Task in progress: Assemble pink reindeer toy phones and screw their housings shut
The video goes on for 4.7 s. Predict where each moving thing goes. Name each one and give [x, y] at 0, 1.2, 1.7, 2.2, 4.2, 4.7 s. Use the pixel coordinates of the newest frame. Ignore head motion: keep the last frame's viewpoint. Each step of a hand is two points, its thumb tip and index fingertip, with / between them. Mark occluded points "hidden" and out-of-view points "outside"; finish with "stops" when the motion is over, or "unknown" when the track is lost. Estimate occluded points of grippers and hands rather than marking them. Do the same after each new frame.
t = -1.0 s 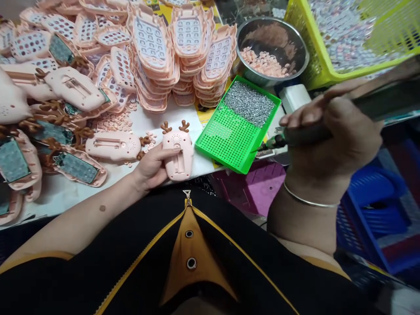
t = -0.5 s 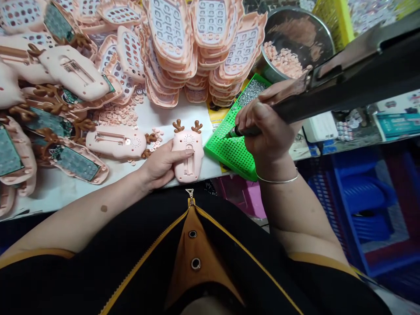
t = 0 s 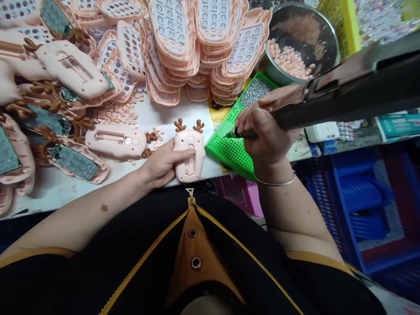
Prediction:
electric screwdriver: [322, 101] hidden [332, 118] [323, 106] [322, 126] [322, 106]
left hand: [199, 153]/[196, 140] [200, 157]/[200, 145] [199, 154]/[198, 143] [201, 155]/[198, 143] [196, 147]/[194, 138] [194, 142]/[192, 132]

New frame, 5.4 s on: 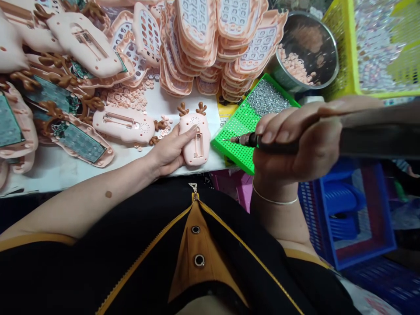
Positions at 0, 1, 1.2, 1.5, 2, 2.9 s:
electric screwdriver: [335, 136] [310, 162] [308, 163] [331, 101] [319, 86] [305, 174]
right hand: [310, 121]/[287, 137] [226, 168]/[243, 165] [242, 172]/[256, 168] [295, 85]/[285, 96] [262, 89]/[264, 98] [257, 174]/[257, 160]

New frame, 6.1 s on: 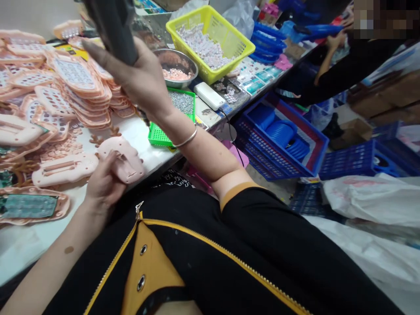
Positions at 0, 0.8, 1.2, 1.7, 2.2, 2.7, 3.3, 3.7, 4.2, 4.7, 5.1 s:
pink reindeer toy phone: [121, 158] [82, 178] [87, 189] outside hidden hidden hidden hidden hidden hidden hidden
electric screwdriver: [117, 37] [186, 96] stops
pink antlered back housing with circuit board: [66, 170] [66, 170] [66, 170] [66, 170] [81, 179] [87, 175] [21, 136] [10, 161] [25, 168] [30, 175] [95, 190]
pink front shell with keypad: [76, 74] [76, 74] [76, 74] [76, 74] [76, 74] [76, 74] [76, 74] [76, 74] [73, 85] [62, 152] [112, 180]
left hand: [118, 151]/[126, 146] [72, 185]/[90, 161] [83, 204]/[100, 188] outside [77, 197]/[76, 176] [92, 185]/[83, 151] [26, 146]/[16, 124] outside outside/[16, 139] outside/[4, 148] [43, 180]/[95, 168]
right hand: [81, 36]/[81, 39] [127, 179]/[121, 150] [108, 204]/[109, 194] unknown

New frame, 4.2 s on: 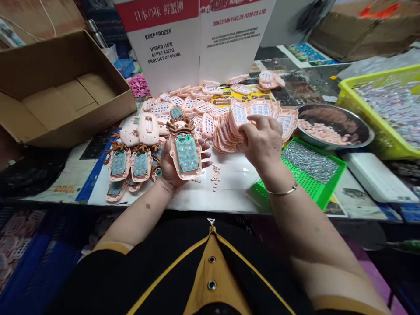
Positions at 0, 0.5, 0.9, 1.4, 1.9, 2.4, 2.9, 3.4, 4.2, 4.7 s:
pink antlered back housing with circuit board: [187, 154] [194, 163] [217, 197] [214, 197] [208, 187] [212, 193] [208, 186] [204, 182] [213, 177] [222, 175]
pink front shell with keypad: [240, 116] [214, 159] [235, 204] [235, 204] [235, 204] [235, 204] [235, 204] [224, 180] stops
left hand: [167, 134]/[199, 140] [176, 142]/[197, 145] [202, 174]/[220, 179] [203, 174]/[218, 181] [196, 164]/[215, 173] [203, 170]/[220, 179] [194, 165]/[215, 173] [188, 160]/[207, 163] [223, 165]/[214, 167] unknown
right hand: [242, 130]/[237, 132] [214, 183]/[210, 180] [221, 164]/[216, 151] [210, 169]/[214, 171] [238, 163]/[236, 155] [220, 170]/[221, 166] [245, 156]/[241, 154] [234, 181]/[210, 187] [220, 185]/[214, 173] [215, 188]/[216, 175]

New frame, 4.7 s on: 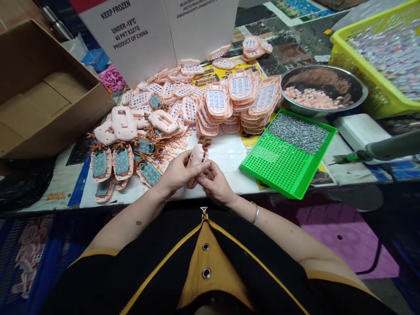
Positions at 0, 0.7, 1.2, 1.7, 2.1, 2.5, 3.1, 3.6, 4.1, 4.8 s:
pink antlered back housing with circuit board: [196, 164] [197, 176] [195, 171] [203, 170] [202, 168] [206, 172] [212, 172] [210, 166] [209, 170] [213, 168]
pink front shell with keypad: [200, 165] [199, 178] [196, 168] [203, 165] [202, 163] [206, 167] [210, 168] [207, 163] stops
right hand: [195, 177]/[199, 163] [204, 184]/[191, 175] [197, 179]/[193, 170] [210, 173]/[205, 163] [215, 167]/[210, 159] [217, 164]/[214, 164] [217, 165]/[216, 164] [219, 163]/[218, 149] [213, 168]/[212, 164] [228, 164]/[227, 161]

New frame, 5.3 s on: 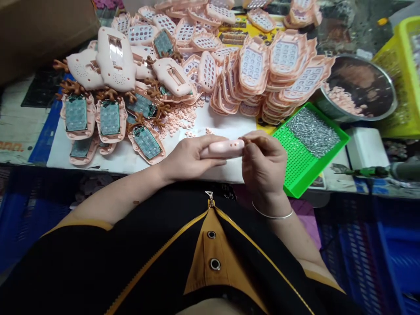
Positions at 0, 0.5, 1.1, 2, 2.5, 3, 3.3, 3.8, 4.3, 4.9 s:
electric screwdriver: [406, 172] [406, 172] [406, 172] outside outside [414, 129] [401, 127] [400, 129] [409, 136] [385, 150]
pink antlered back housing with circuit board: [223, 151] [198, 123] [198, 135] [233, 160] [238, 157] [240, 154] [240, 154] [238, 156] [239, 156] [238, 160]
pink front shell with keypad: [223, 146] [203, 121] [202, 130] [233, 162] [238, 159] [240, 156] [239, 156] [238, 157] [238, 158] [238, 162]
left hand: [225, 161]/[227, 139] [190, 118]/[217, 110] [193, 124]/[209, 113] [246, 157]/[244, 152] [251, 154]/[247, 149] [256, 151]/[248, 148] [253, 152]/[248, 148] [250, 154]/[247, 148] [251, 156]/[246, 147] [255, 161]/[247, 152]
right hand: [250, 142]/[247, 134] [197, 151]/[202, 118] [205, 154]/[202, 127] unknown

